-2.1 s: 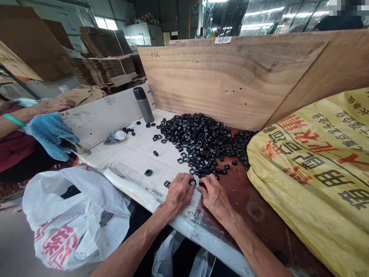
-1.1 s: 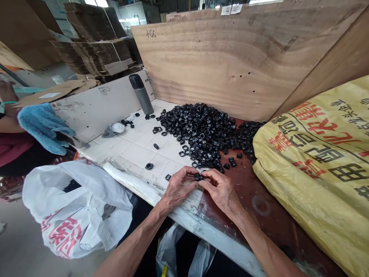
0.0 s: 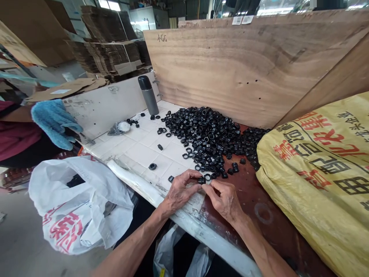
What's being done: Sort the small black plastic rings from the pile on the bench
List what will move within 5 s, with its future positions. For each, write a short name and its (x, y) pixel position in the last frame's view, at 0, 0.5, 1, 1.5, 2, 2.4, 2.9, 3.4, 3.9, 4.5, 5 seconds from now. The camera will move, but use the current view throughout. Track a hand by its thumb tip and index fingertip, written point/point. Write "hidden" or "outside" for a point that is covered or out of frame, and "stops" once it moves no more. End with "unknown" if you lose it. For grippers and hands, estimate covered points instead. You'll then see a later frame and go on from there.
black plastic ring fitting: (202, 181) (202, 181) (184, 172) (168, 163) stops
black plastic ring fitting: hidden hidden hidden (206, 182) (206, 179) (206, 180) (207, 180) (207, 179) (208, 179) (194, 189) (163, 179)
black plastic ring: hidden hidden (219, 177) (215, 182) (210, 179) hidden hidden hidden hidden hidden hidden
left hand: (202, 185)/(202, 178) (202, 186)/(203, 179) (193, 184)/(188, 186) (205, 184)/(206, 177) (206, 185)/(205, 173) (207, 185)/(208, 177) (208, 186)/(208, 178) (207, 184)/(208, 176) (206, 184)/(207, 176) (191, 191)/(197, 188) (194, 172)/(199, 164)
right hand: (205, 186)/(208, 193) (205, 184)/(204, 183) (221, 180)/(219, 175) (216, 184)/(214, 182) (211, 182)/(209, 176) (211, 180)/(209, 179) (210, 181)/(211, 187) (210, 180)/(211, 186) (210, 183)/(210, 184) (209, 186)/(215, 194) (226, 179)/(224, 169)

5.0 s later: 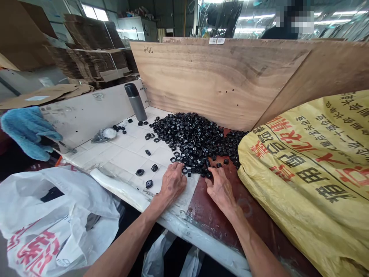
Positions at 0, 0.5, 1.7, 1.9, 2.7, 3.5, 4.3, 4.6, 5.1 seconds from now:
black plastic ring fitting: (184, 170) (187, 177) (193, 178) (193, 178) (195, 178) (196, 177) (194, 178) (193, 179) (190, 181)
left hand: (181, 175)/(186, 166) (185, 182)/(187, 172) (195, 182)/(193, 175) (194, 183)/(193, 176) (194, 185)/(193, 177) (195, 183)/(195, 177) (194, 182)/(193, 176) (194, 182)/(193, 175) (191, 186)/(190, 178)
right hand: (211, 179)/(209, 169) (207, 178)/(207, 176) (197, 179)/(195, 177) (198, 179)/(195, 177) (197, 179)/(197, 171) (196, 179)/(197, 173) (197, 180)/(197, 180) (196, 181)/(195, 178) (194, 180)/(193, 180)

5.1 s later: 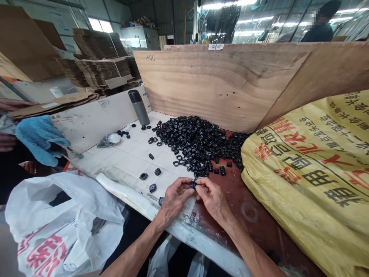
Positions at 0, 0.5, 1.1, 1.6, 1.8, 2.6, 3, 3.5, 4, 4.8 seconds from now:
black plastic ring fitting: (193, 185) (190, 188) (185, 194) (159, 197) stops
black plastic ring fitting: hidden hidden hidden (198, 180) (195, 184) (193, 186) (192, 187) (194, 187) (194, 187) (191, 188)
black plastic ring: hidden hidden hidden (210, 179) (208, 177) (197, 184) hidden hidden hidden hidden
left hand: (194, 190)/(193, 182) (191, 193)/(189, 185) (185, 197)/(189, 192) (197, 184)/(201, 180) (196, 188)/(198, 180) (192, 190)/(192, 182) (192, 192)/(191, 184) stops
right hand: (197, 184)/(196, 184) (194, 191)/(193, 187) (202, 184)/(205, 192) (210, 182)/(208, 180) (208, 180)/(207, 176) (199, 187)/(198, 183) (198, 187)/(195, 186) (198, 187)/(195, 185) (198, 187)/(196, 182) (197, 190)/(198, 193)

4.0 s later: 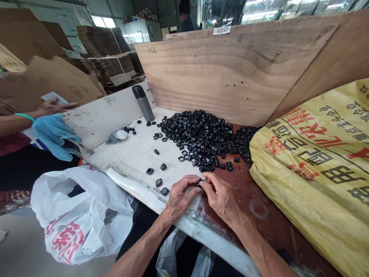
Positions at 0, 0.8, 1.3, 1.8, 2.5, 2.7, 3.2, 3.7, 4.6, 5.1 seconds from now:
black plastic ring fitting: (200, 183) (193, 185) (194, 185) (196, 185) (197, 184) (197, 182) (197, 186) (200, 190) (168, 181) (168, 181)
left hand: (200, 190)/(200, 181) (199, 189)/(198, 181) (201, 190)/(199, 181) (200, 190)/(199, 182) (199, 187)/(200, 181) (199, 186)/(199, 180) (201, 190)/(200, 183) (197, 194)/(203, 187) (196, 178)/(202, 167) (199, 172)/(200, 171)
right hand: (204, 183)/(202, 178) (203, 186)/(205, 189) unknown

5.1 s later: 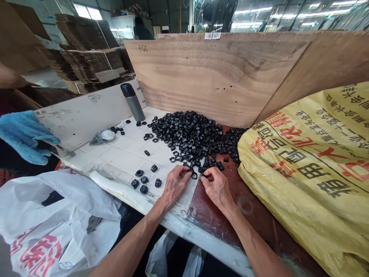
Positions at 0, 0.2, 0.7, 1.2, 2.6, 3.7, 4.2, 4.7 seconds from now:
black plastic ring fitting: (190, 170) (187, 174) (186, 175) (194, 175) hidden hidden hidden (198, 174)
left hand: (190, 173)/(191, 171) (186, 172)/(185, 174) (187, 177)/(188, 171) (197, 179)/(196, 173) unknown

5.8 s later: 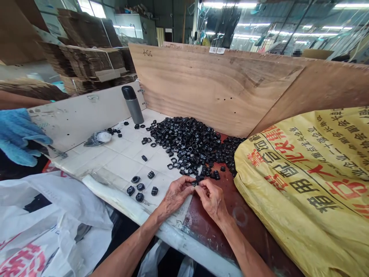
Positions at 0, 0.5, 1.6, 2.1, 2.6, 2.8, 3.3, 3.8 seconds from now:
black plastic ring fitting: (195, 183) (194, 187) hidden (149, 187) stops
black plastic ring fitting: hidden hidden (188, 192) (187, 188) (188, 183) (189, 184) (190, 185) (191, 187)
black plastic ring: hidden hidden (199, 179) (198, 185) (196, 184) stops
left hand: (196, 187)/(196, 182) (195, 191)/(196, 186) (169, 188)/(169, 192) (189, 192)/(190, 184) (189, 187)/(189, 178) (190, 188)/(188, 180) (193, 190)/(191, 181) (194, 193)/(190, 182)
right hand: (198, 186)/(197, 188) (197, 189)/(196, 188) (202, 187)/(199, 176) (198, 187)/(196, 184) (196, 188)/(195, 183) (196, 189)/(193, 184) (196, 190)/(196, 186) (197, 188)/(197, 190)

